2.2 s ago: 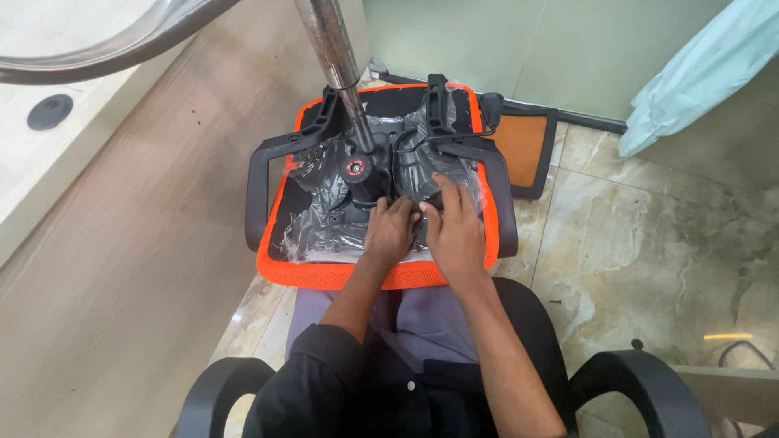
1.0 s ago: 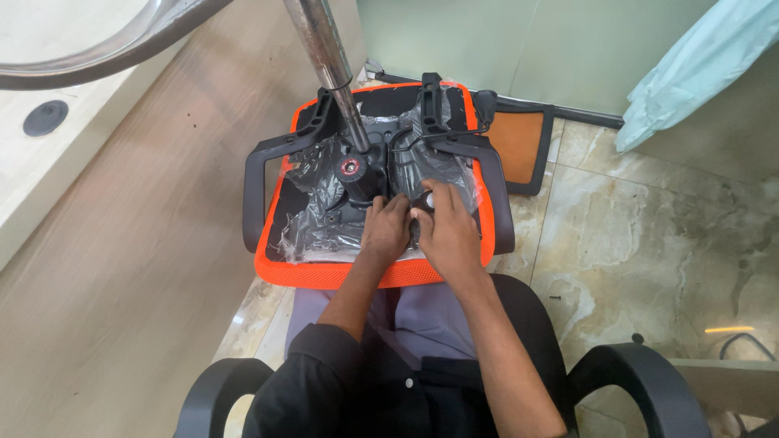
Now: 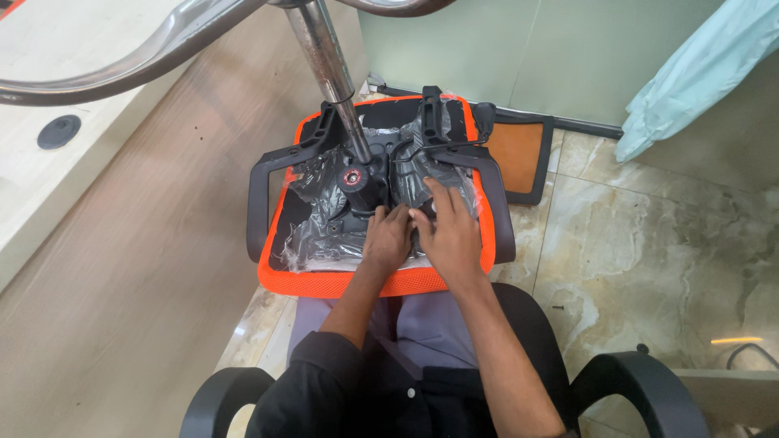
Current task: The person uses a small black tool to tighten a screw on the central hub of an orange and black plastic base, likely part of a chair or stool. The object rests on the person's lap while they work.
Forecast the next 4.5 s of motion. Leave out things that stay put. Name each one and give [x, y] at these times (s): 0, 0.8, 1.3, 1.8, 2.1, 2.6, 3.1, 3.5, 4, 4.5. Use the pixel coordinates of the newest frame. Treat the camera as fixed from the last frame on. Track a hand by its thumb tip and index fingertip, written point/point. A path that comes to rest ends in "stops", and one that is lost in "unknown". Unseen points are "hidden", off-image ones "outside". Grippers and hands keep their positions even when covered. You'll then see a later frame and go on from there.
small black screwdriver: [427, 211] [419, 223] [415, 225] [429, 219] [428, 215] [430, 205] [426, 203] [415, 207] stops
left hand: [413, 223]/[411, 218] [408, 226]/[413, 214] [408, 226]/[414, 213] [409, 222]/[412, 215] [408, 222]/[412, 214] [411, 220]/[410, 215] [409, 220]/[409, 214] [406, 217]/[404, 195] outside outside
right hand: [413, 214]/[428, 183] [411, 230]/[419, 196] [413, 233]/[415, 208] [418, 224]/[441, 204] [412, 217]/[427, 194] [412, 208]/[432, 186] [412, 204]/[428, 183] [410, 217]/[418, 193] [406, 218]/[413, 197] [405, 217]/[412, 198]

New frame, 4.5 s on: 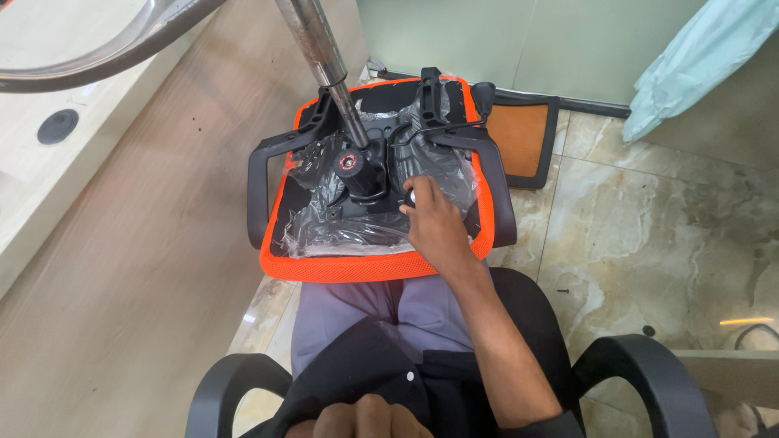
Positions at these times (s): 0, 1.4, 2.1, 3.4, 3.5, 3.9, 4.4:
small black screwdriver: [410, 198] [419, 200] [414, 208] [403, 209] [403, 213] [422, 211] [410, 216]
left hand: [323, 435]/outside [411, 216]/[418, 190] [415, 218]/[412, 205] stops
right hand: [403, 207]/[410, 187] [410, 208]/[421, 186] [398, 210]/[416, 197] [391, 218]/[403, 196] [391, 221]/[400, 196] [405, 210]/[428, 201] [390, 218]/[415, 207]

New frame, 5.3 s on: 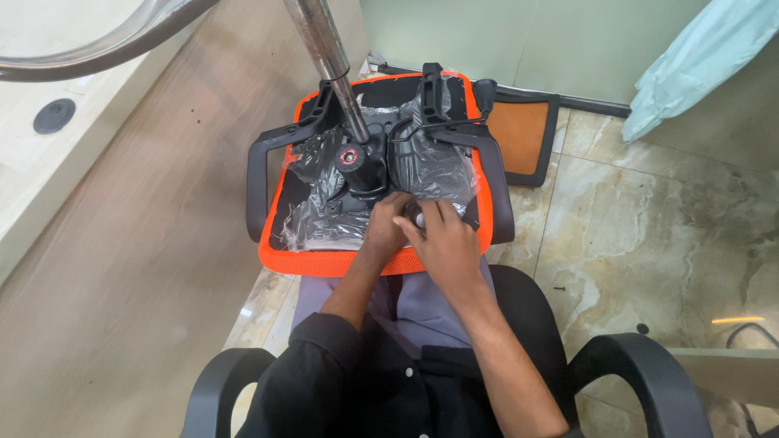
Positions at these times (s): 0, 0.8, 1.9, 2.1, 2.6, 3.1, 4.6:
right hand: [397, 222]/[421, 206] [411, 217]/[432, 201] [425, 217]/[430, 196] [408, 217]/[403, 193] [418, 225]/[405, 207] [407, 215]/[406, 202] [401, 203]/[415, 186]

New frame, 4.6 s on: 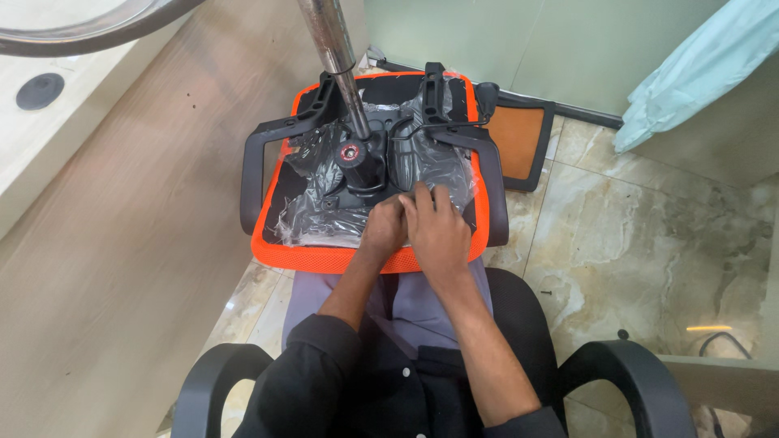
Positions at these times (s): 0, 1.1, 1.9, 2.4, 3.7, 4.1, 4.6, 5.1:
right hand: [403, 201]/[418, 184] [405, 218]/[405, 186] [401, 210]/[408, 179] [396, 216]/[408, 187] [397, 211]/[412, 192] [404, 204]/[421, 182] stops

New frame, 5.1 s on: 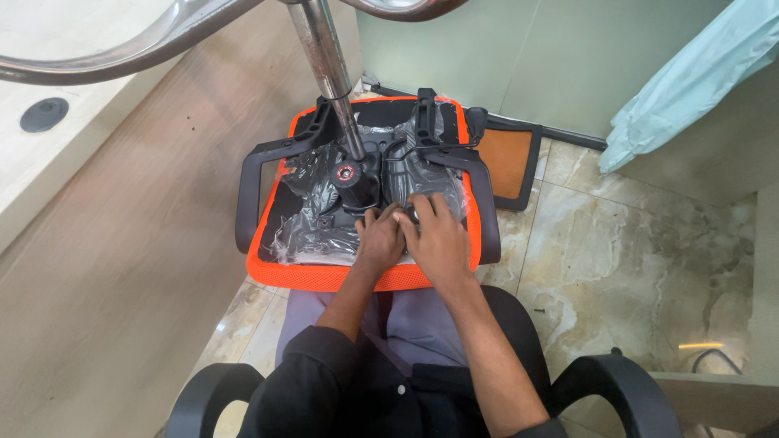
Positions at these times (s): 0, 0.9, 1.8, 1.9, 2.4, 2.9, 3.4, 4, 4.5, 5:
right hand: [397, 216]/[412, 200] [403, 227]/[406, 196] [406, 227]/[403, 195] [406, 226]/[401, 195] [406, 217]/[421, 198] [407, 220]/[412, 190] [402, 214]/[419, 186] [405, 206]/[422, 188] [405, 212]/[419, 188] [401, 211]/[416, 187]

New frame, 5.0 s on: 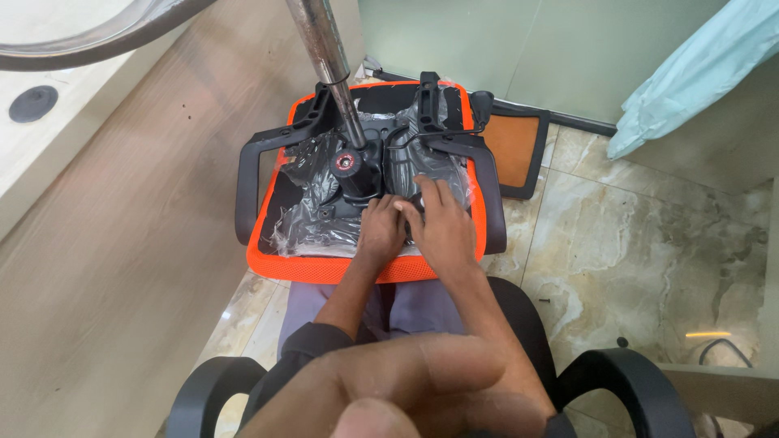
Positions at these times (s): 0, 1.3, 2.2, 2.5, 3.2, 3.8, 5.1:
small black screwdriver: [416, 202] [411, 201] [410, 202] [413, 206] [450, 201] stops
left hand: [403, 212]/[405, 203] [404, 210]/[404, 200] [406, 212]/[406, 202] [404, 210]/[406, 203] [427, 221]/[403, 171] stops
right hand: [403, 204]/[418, 179] [400, 206]/[410, 184] [399, 206]/[403, 186] [406, 212]/[410, 190] [441, 209]/[466, 177] stops

